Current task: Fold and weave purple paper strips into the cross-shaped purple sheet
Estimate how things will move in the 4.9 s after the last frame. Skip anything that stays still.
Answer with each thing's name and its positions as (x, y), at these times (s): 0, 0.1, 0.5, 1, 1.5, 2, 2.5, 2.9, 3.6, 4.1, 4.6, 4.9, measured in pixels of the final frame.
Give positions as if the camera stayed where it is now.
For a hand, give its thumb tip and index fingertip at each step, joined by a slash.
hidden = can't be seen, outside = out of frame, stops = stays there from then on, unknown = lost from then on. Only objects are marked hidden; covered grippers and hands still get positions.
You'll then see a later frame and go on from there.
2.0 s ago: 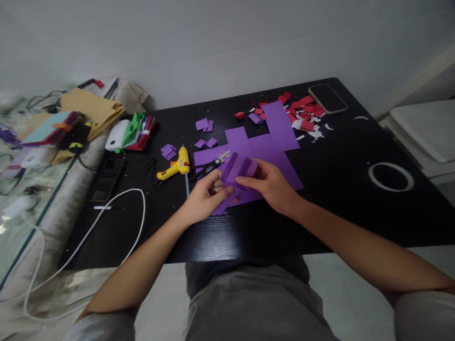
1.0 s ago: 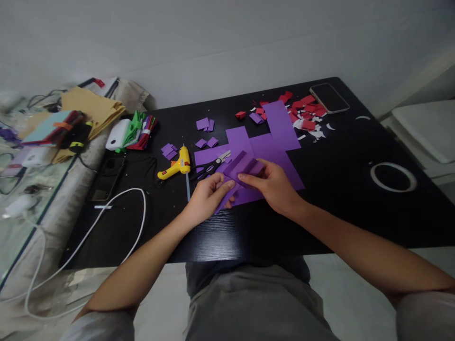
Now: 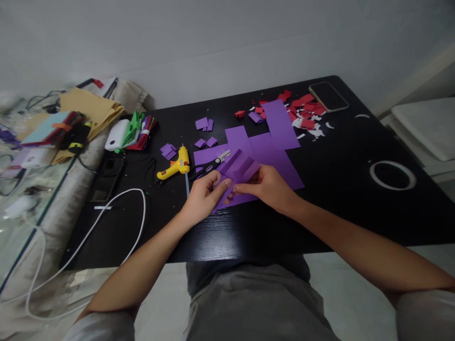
left hand: (233, 181)/(228, 188) (234, 181)/(226, 188) (233, 182)/(226, 189) (233, 182)/(225, 187) (229, 176)/(215, 183) (232, 180)/(225, 186) (233, 181)/(227, 185) (225, 175)/(220, 178) (231, 179)/(228, 183) (231, 180)/(224, 185) (237, 187)/(232, 187) (236, 188)/(235, 188)
right hand: (231, 189)/(234, 180) (231, 188)/(234, 180) (230, 190)/(232, 183) (229, 190)/(231, 183) (237, 176)/(243, 169) (230, 188)/(232, 182) (231, 185)/(232, 181) (232, 183)/(233, 180) (231, 181)/(234, 181) (232, 180)/(236, 182) (230, 185)/(231, 184) (233, 176)/(232, 174)

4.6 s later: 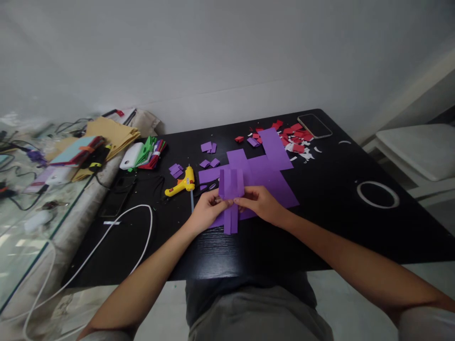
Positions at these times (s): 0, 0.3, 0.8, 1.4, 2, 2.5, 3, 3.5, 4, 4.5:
folded purple paper strip piece: (231, 197) (231, 201) (232, 199) (231, 197) (227, 194) (229, 196) (229, 196) (229, 197) (232, 196) (240, 193)
left hand: (238, 204)/(234, 204) (237, 205)/(236, 205) (239, 202)/(236, 205) (236, 199)/(233, 204) (231, 194)/(226, 202) (232, 195)/(229, 200) (233, 195)/(230, 200) (234, 197)/(232, 201) (234, 197)/(225, 202) (215, 183)/(216, 190)
right hand: (232, 202)/(233, 201) (235, 194)/(233, 192) (236, 191)/(236, 193) (232, 201)/(235, 196) (235, 201)/(238, 195) (233, 203)/(236, 203) (232, 200)/(234, 202) (229, 203)/(229, 199) (233, 197)/(234, 197) (235, 193)/(233, 190)

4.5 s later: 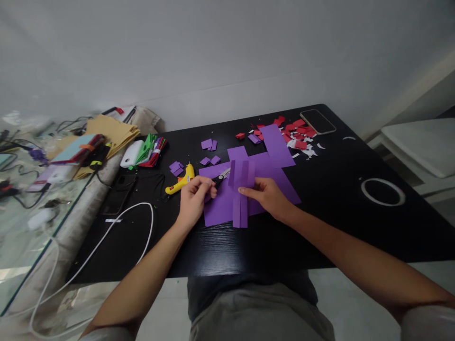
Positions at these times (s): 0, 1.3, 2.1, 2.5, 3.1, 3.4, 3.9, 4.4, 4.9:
folded purple paper strip piece: (241, 190) (237, 193) (233, 194) stops
left hand: (216, 181)/(217, 188) (232, 193)/(226, 202) (236, 197)/(228, 202) (235, 196)/(228, 201) (233, 194)/(227, 199) (233, 194)/(229, 198) stops
right hand: (236, 191)/(234, 187) (233, 194)/(232, 191) (232, 196)/(233, 196) (231, 200)/(234, 197) stops

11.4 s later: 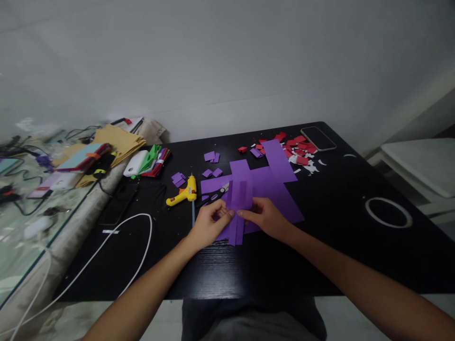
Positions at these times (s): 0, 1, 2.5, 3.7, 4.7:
left hand: (237, 213)/(229, 218) (236, 211)/(231, 216) (235, 213)/(236, 213) (237, 211)/(230, 213) (231, 205)/(224, 212)

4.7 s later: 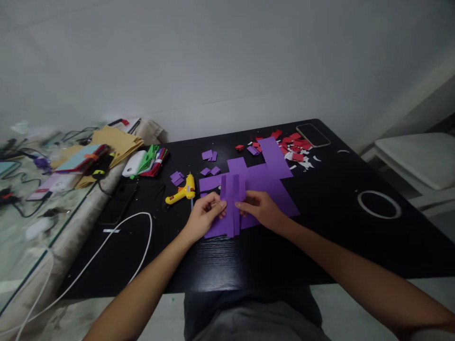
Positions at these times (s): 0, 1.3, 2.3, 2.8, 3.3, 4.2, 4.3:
left hand: (229, 202)/(222, 209) (229, 207)/(228, 203) (215, 198)/(218, 192) (228, 207)/(229, 203) (232, 212)/(231, 206) stops
right hand: (233, 205)/(237, 206) (238, 207)/(243, 180) (240, 202)/(239, 193) (239, 206)/(238, 198) (238, 206)/(239, 201) (241, 191)/(238, 198) (238, 197)/(240, 199)

